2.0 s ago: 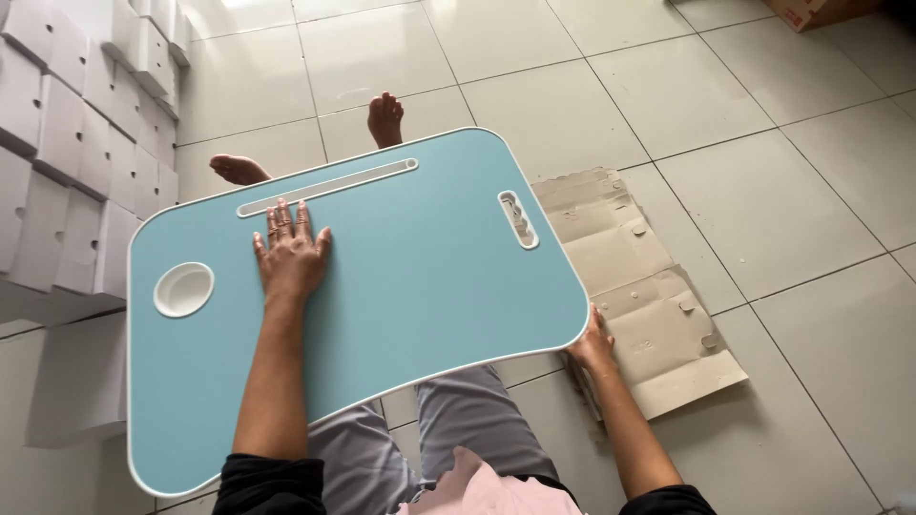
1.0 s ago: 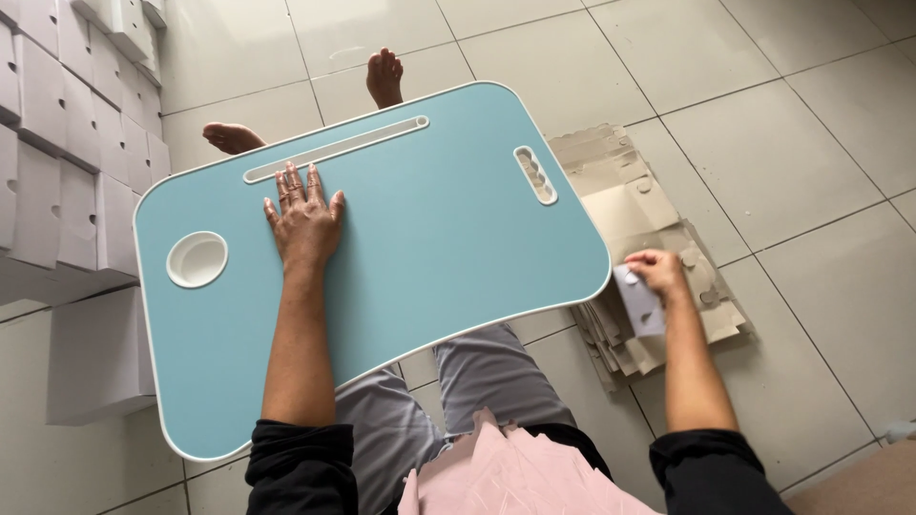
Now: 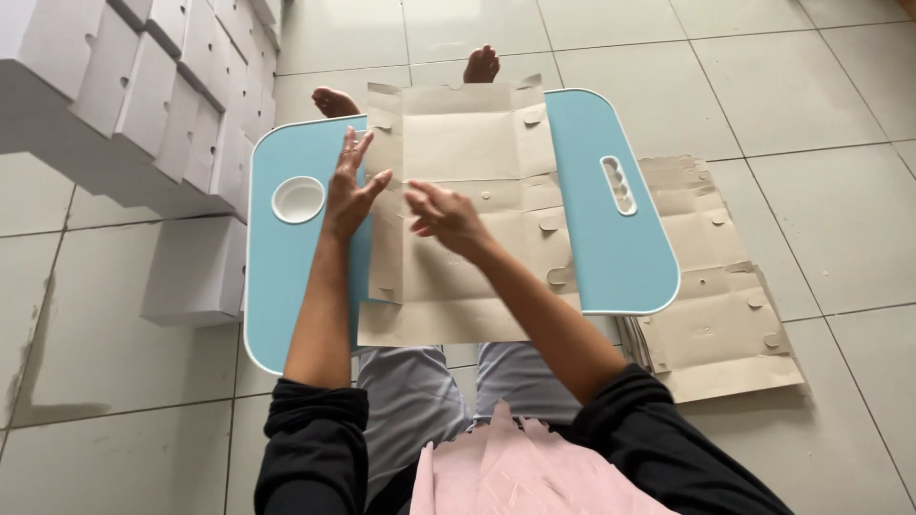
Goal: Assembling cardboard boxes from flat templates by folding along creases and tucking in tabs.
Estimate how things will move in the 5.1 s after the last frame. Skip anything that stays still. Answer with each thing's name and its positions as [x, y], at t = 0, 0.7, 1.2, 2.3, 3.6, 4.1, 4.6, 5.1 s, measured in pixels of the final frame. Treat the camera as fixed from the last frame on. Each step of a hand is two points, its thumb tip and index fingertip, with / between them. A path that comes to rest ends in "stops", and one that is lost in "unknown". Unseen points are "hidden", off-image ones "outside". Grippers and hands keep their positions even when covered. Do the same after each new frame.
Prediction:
left hand: [391, 174]/[370, 131] [408, 320]/[406, 304] [477, 343]/[473, 299] [384, 214]/[353, 168] [489, 254]/[483, 217] [470, 207]/[456, 176] [429, 198]/[414, 167] [428, 193]/[389, 166]
right hand: [410, 192]/[407, 183] [552, 305]/[545, 301] [500, 311]/[499, 273] [558, 177]/[566, 152] [473, 173]/[482, 176] [475, 177]/[477, 175] [499, 183]/[514, 158] [432, 187]/[448, 159]

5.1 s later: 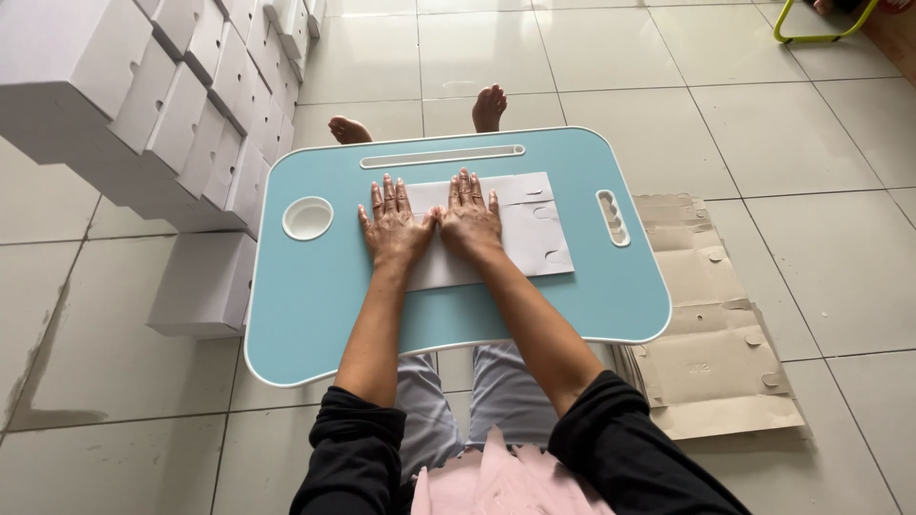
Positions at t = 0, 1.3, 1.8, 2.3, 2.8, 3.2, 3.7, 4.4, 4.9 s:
white and brown cardboard box template: [472, 230] [461, 227] [462, 220] [471, 241] [454, 229] [453, 231] [462, 240] [448, 224] [446, 227]
left hand: [435, 208]/[400, 183] [443, 268]/[421, 223] [424, 207]/[424, 197] [440, 335]/[442, 344] [424, 335]/[404, 290] [397, 339]/[388, 306] [406, 345]/[406, 361] [503, 378]/[509, 329] [499, 382]/[510, 328]
right hand: [440, 204]/[455, 179] [485, 206]/[497, 207] [476, 195]/[492, 190] [516, 333]/[514, 328] [508, 313]/[513, 274] [545, 307]/[541, 264] [564, 325]/[560, 331] [584, 299]/[563, 270] [545, 223]/[536, 196]

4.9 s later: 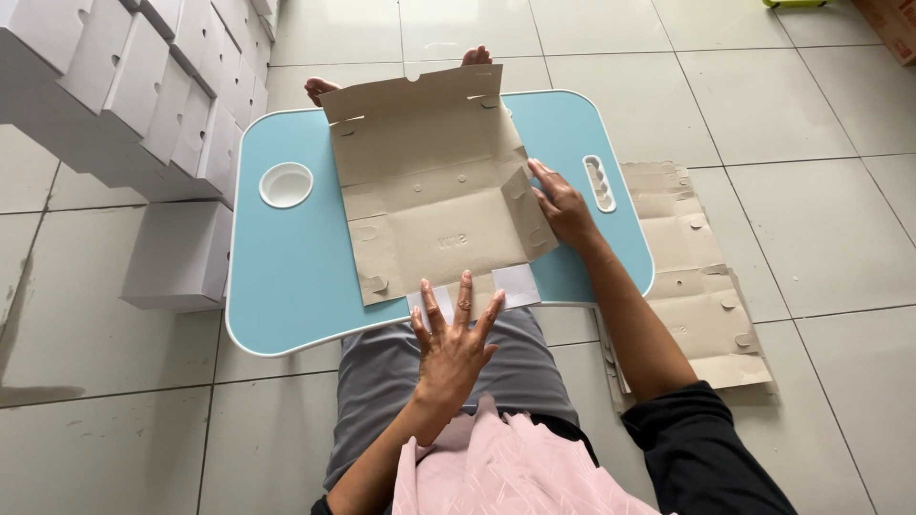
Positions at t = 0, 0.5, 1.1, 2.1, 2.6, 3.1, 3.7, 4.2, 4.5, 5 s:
white and brown cardboard box template: [434, 193] [430, 196] [432, 197] [451, 210] [443, 212] [444, 218] [440, 210] [439, 207] [440, 205] [436, 196]
left hand: [490, 351]/[502, 296] [496, 350]/[503, 296] [347, 249]/[349, 240] [481, 236]/[477, 207] [476, 224]/[473, 191] [343, 131]/[340, 114] [414, 130]/[393, 106] [363, 149]/[349, 122] [426, 197]/[405, 171] [423, 189]/[399, 162]
right hand: [536, 189]/[527, 160] [467, 204]/[478, 173] [460, 211]/[473, 180] [520, 127]/[519, 112] [463, 141]/[458, 124] [456, 145]/[450, 127] [432, 128]/[447, 105] [424, 133]/[447, 104] [436, 116]/[451, 95] [454, 220]/[468, 181]

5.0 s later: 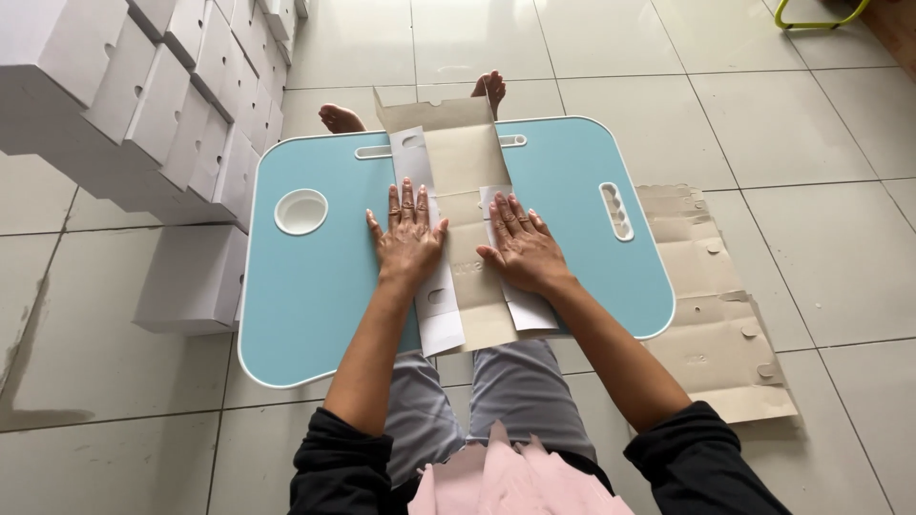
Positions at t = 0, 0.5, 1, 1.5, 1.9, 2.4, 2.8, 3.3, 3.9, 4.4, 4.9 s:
white and brown cardboard box template: [461, 226] [468, 239] [467, 239] [460, 225] [446, 221] [438, 213] [438, 211] [463, 216] [476, 215] [484, 215] [477, 213]
left hand: [447, 218]/[422, 190] [395, 308]/[394, 285] [431, 334]/[432, 328] [456, 296]/[455, 276] [501, 304]/[498, 287] [494, 297]/[491, 279] [501, 297]/[504, 274] [424, 277]/[436, 250] [427, 303]/[422, 276] [456, 294]/[437, 264] [458, 296]/[437, 267]
right hand: [478, 250]/[492, 209] [566, 327]/[562, 267] [551, 315]/[548, 307] [528, 283]/[535, 297] [518, 289]/[517, 282] [506, 285]/[506, 275] [513, 279]/[515, 265] [547, 269]/[540, 264] [440, 328]/[440, 304] [489, 306]/[481, 282] [481, 307]/[475, 289]

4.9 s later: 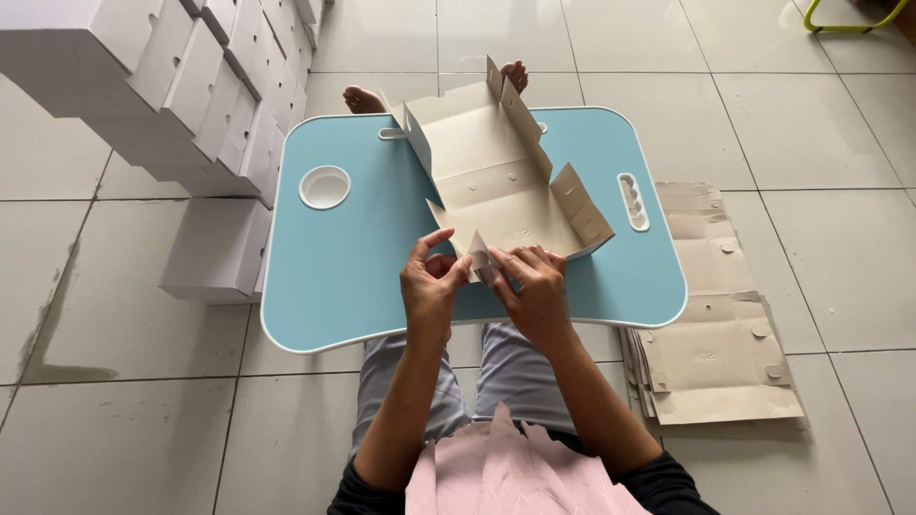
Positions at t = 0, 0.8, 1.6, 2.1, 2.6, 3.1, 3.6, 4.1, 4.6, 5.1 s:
white and brown cardboard box template: [492, 177] [470, 183] [459, 171] [459, 168] [457, 170] [455, 166] [454, 168] [454, 167] [449, 171] [462, 173]
left hand: [470, 259]/[450, 230] [422, 228]/[399, 204] [498, 156]/[507, 152] [502, 179]/[509, 163] [501, 179]/[513, 169] [505, 184]/[513, 174] [443, 173]/[451, 162] [383, 198]/[390, 190] [384, 218]/[388, 195] [400, 208]/[399, 196]
right hand: [492, 268]/[486, 251] [496, 238]/[498, 232] [528, 168]/[526, 177] [523, 165]/[524, 175] [519, 167]/[522, 177] [528, 154]/[525, 177] [523, 165]/[522, 161] [375, 169]/[367, 174] [407, 150]/[394, 166] [427, 205]/[411, 171]

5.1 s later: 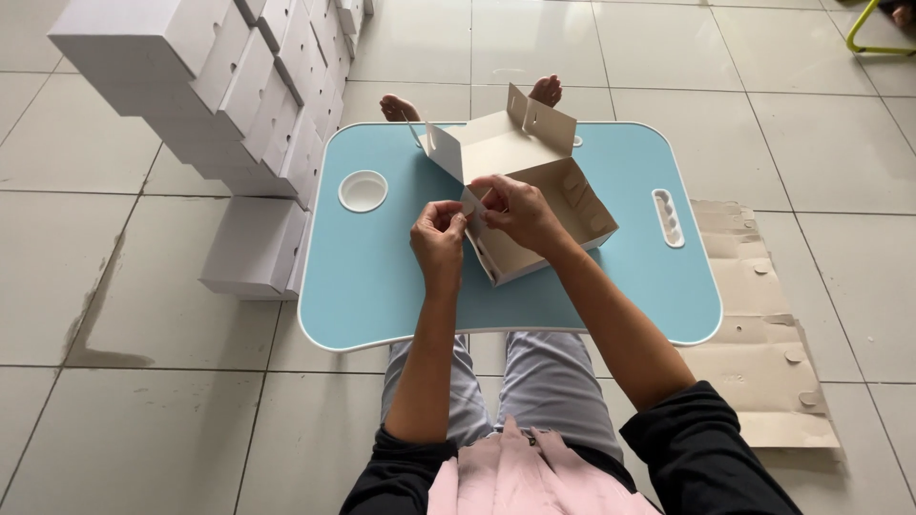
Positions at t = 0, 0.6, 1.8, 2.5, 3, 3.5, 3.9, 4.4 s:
white and brown cardboard box template: [524, 186] [523, 183] [514, 185] [495, 198] [491, 183] [497, 174] [493, 158] [488, 156]
left hand: [461, 218]/[461, 206] [461, 223]/[471, 207] [461, 202]/[452, 199] [412, 147]/[411, 166] [456, 151]/[444, 147] [452, 147]/[439, 140] [555, 104]/[539, 98] [535, 111]/[543, 100]
right hand: [484, 216]/[471, 182] [487, 217]/[473, 200] [462, 216]/[459, 216] [580, 120]/[571, 127] [556, 125]/[555, 124] [547, 144]/[592, 100] [531, 151]/[586, 105] [554, 137]/[563, 126]

